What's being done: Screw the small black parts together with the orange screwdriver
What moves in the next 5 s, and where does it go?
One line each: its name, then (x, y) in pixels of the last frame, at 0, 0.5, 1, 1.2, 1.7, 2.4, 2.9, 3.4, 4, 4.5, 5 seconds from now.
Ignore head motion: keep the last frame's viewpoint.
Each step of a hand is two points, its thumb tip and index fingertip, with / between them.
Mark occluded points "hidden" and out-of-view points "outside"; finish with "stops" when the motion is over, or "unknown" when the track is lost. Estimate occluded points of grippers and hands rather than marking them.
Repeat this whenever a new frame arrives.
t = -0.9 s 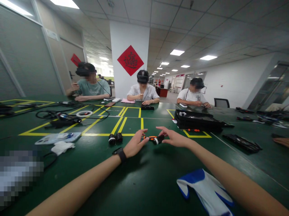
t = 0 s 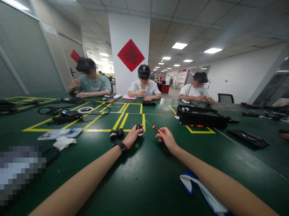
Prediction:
orange and black screwdriver: (156, 129) (153, 132) (153, 133) (152, 134) (155, 135) (155, 136) (155, 138) (153, 137) stops
left hand: (142, 129)/(143, 126) (141, 128)/(141, 125) (141, 129)/(140, 124) (140, 129)/(140, 125) (144, 132)/(144, 126) (145, 134)/(145, 132) (145, 132)/(144, 132) (140, 126)/(143, 130) (140, 127)/(142, 130) (143, 130)/(142, 130) (143, 129)/(142, 130)
right hand: (158, 135)/(159, 132) (158, 137)/(159, 134) (158, 133)/(157, 135) (156, 135)/(155, 136) (157, 137)/(156, 137) (156, 139)/(156, 136) (154, 141)/(154, 137) (154, 140)/(153, 139) (154, 139)/(153, 138) (155, 138)/(154, 138) (156, 137)/(155, 139)

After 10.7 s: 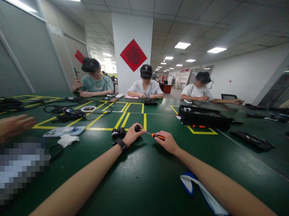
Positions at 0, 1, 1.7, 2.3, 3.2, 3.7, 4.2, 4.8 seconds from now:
right hand: (157, 138)/(154, 135) (157, 138)/(154, 134) (158, 136)/(156, 135) (159, 138)/(156, 135) (160, 138)/(159, 131) (158, 138)/(156, 133) (158, 136)/(156, 134) (156, 134)/(154, 134)

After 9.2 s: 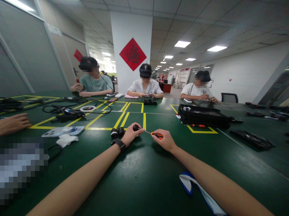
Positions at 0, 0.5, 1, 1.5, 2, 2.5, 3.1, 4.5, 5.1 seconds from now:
left hand: (143, 131)/(141, 129) (144, 130)/(141, 129) (144, 130)/(141, 129) (144, 129)/(141, 128) (143, 128)/(142, 128) (142, 127)/(141, 128) (142, 127)/(141, 128) (139, 123)/(140, 127) (138, 123)/(140, 127)

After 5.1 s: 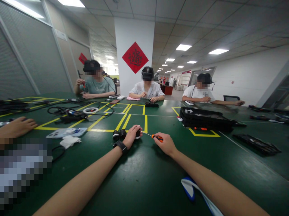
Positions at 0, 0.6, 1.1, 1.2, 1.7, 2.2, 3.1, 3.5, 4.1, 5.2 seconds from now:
left hand: (140, 126)/(142, 130) (140, 126)/(142, 130) (140, 126)/(142, 130) (141, 126)/(142, 130) (144, 130)/(144, 131) (142, 128)/(144, 131) (141, 127)/(143, 131) (143, 128)/(142, 130) (143, 128)/(142, 130) (145, 131)/(143, 131)
right hand: (156, 138)/(154, 138) (156, 139)/(153, 136) (156, 140)/(154, 137) (156, 140)/(154, 136) (158, 133)/(156, 131) (154, 141)/(153, 137) (154, 141)/(152, 138) (155, 139)/(152, 135) (155, 140)/(153, 138) (155, 141)/(153, 138)

